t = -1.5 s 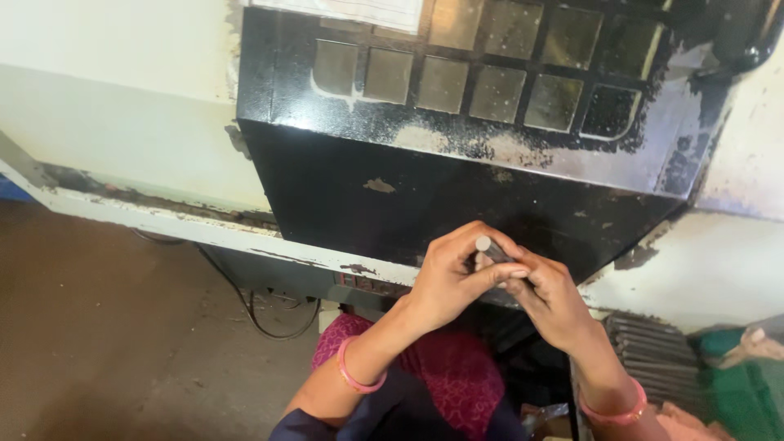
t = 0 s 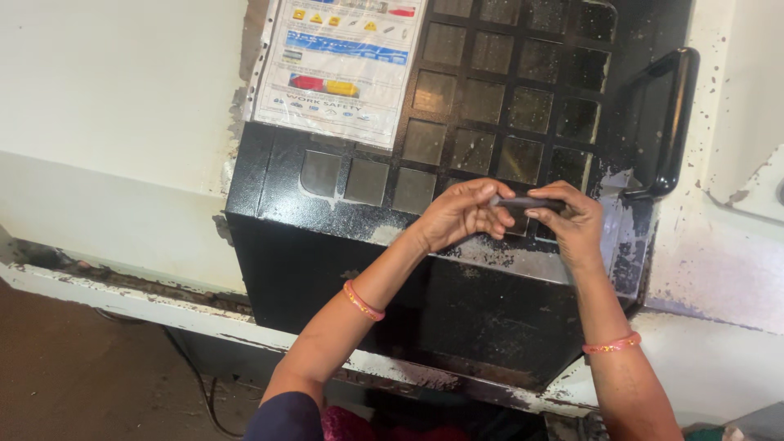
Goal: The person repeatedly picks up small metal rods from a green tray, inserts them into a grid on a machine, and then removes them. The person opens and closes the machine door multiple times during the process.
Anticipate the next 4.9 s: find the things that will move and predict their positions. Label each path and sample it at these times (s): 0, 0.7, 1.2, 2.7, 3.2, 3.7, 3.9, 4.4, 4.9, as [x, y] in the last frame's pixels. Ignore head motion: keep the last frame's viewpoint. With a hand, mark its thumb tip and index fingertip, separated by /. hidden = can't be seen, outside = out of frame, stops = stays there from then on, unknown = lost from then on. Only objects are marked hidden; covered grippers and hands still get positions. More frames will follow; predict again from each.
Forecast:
dark steel rod: [529, 203] [527, 167] [553, 164] [560, 151] [589, 163] [579, 167] [573, 167] [597, 177] [582, 182]
left hand: [489, 187]/[511, 193] [513, 143]/[526, 148] [557, 143]/[553, 159] [510, 133]/[536, 138] [508, 129]/[532, 138] [549, 209]/[570, 178] [557, 210]/[575, 186] [542, 198]/[555, 196] [543, 213]/[568, 194]
right hand: [531, 210]/[535, 194] [537, 213]/[547, 181] [551, 204]/[552, 175] [600, 150]/[580, 141] [612, 164]/[596, 158] [550, 171]/[560, 151] [544, 169]/[553, 144] [576, 159]/[585, 153] [572, 159]/[572, 153]

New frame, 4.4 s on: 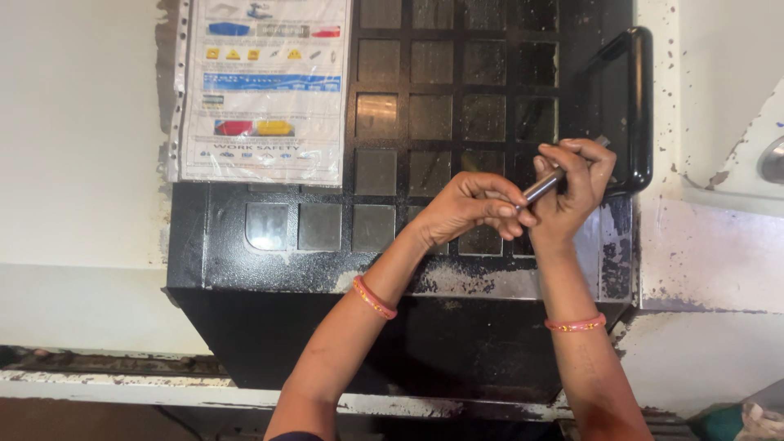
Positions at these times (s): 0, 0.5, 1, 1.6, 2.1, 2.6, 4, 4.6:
dark steel rod: [561, 173] [546, 179] [554, 188] [528, 177] [510, 175] [515, 169] [522, 167] [538, 169]
left hand: [507, 204]/[521, 200] [512, 220]/[534, 195] [502, 192]/[514, 194] [452, 144]/[420, 97] [447, 146]/[418, 103] stops
right hand: [536, 156]/[543, 149] [532, 156]/[531, 150] [529, 153]/[544, 166] [497, 168]/[531, 132] [481, 164]/[519, 124] [481, 163]/[515, 121] [494, 157]/[522, 119] [512, 144]/[534, 116]

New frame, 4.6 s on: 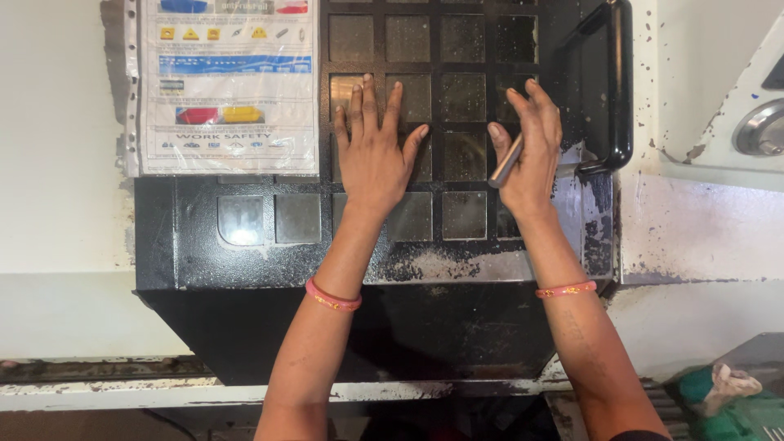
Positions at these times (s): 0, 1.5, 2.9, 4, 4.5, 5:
dark steel rod: [517, 147] [503, 151] stops
right hand: [490, 122]/[511, 93] [482, 135]/[500, 102] [478, 136]/[500, 103] stops

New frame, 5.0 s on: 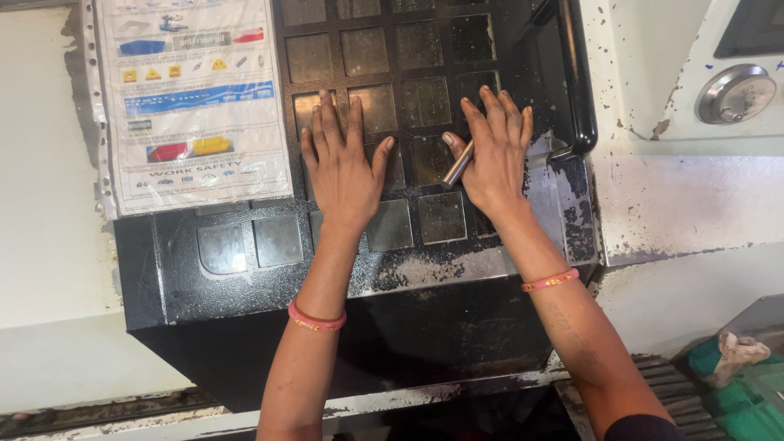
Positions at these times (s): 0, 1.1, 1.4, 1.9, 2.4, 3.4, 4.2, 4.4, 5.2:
dark steel rod: [472, 149] [474, 149] [473, 151] [473, 149] [473, 151] [476, 153] [487, 159] [549, 126] [552, 120]
right hand: [446, 137]/[466, 102] [449, 137]/[467, 102] [449, 136]/[468, 101] [447, 135]/[468, 101] [449, 138]/[468, 103] [451, 137]/[470, 103] [466, 139]/[470, 99] [528, 100]/[538, 65] [544, 100]/[546, 87]

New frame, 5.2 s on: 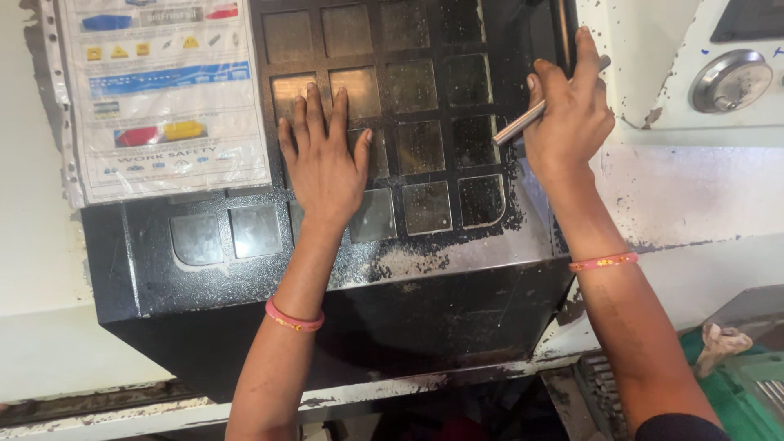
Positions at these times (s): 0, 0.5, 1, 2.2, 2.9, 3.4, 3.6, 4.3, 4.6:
dark steel rod: [545, 107] [553, 99] [549, 115] [541, 130] [536, 111] [542, 119] [542, 119] [548, 115] [551, 126]
left hand: [368, 131]/[338, 90] [369, 128]/[339, 88] [373, 124]/[338, 83] [424, 132]/[393, 83] [425, 137]/[395, 88] [423, 142]/[392, 95] [422, 143]/[392, 95] [424, 140]/[396, 92] [422, 135]/[394, 88]
right hand: [537, 86]/[540, 72] [555, 95]/[545, 61] [550, 95]/[539, 69] [540, 108]/[528, 87] [537, 92]/[530, 72] [546, 103]/[536, 83] [544, 101]/[535, 85] [550, 103]/[537, 86] [549, 104]/[542, 82]

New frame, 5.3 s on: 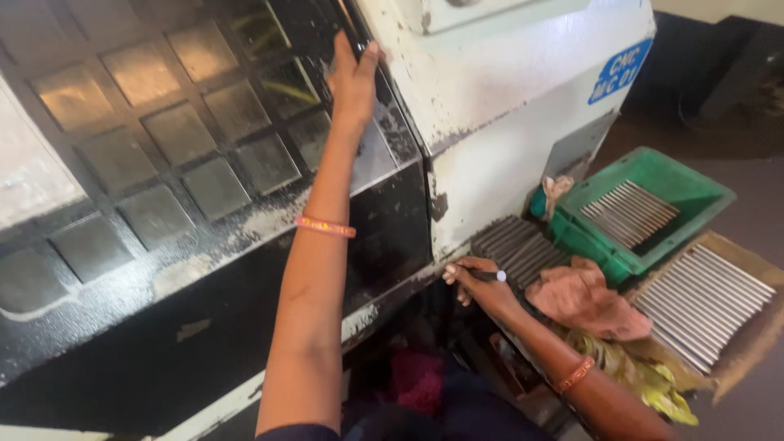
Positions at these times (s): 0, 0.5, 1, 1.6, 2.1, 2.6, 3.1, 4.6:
dark steel rod: [480, 274] [485, 260] [458, 269] [425, 258] [367, 193] [236, 162] [178, 145] [167, 110]
black sliding machine door with grid window: [180, 135] [165, 167] outside outside outside outside outside outside
shiny machined steel rod: hidden hidden hidden hidden [112, 121] [112, 121] [112, 121] [140, 137]
left hand: [377, 33]/[349, 11] [337, 47]/[286, 24] [191, 107]/[157, 85] [60, 156]/[43, 152] outside outside [18, 257]/outside [23, 280]/outside
right hand: [452, 264]/[448, 274] [449, 263]/[447, 268] [437, 263]/[432, 268] [413, 246]/[402, 251] [387, 148]/[379, 178] [220, 147]/[214, 161] [148, 135]/[161, 142] [178, 90]/[161, 115]

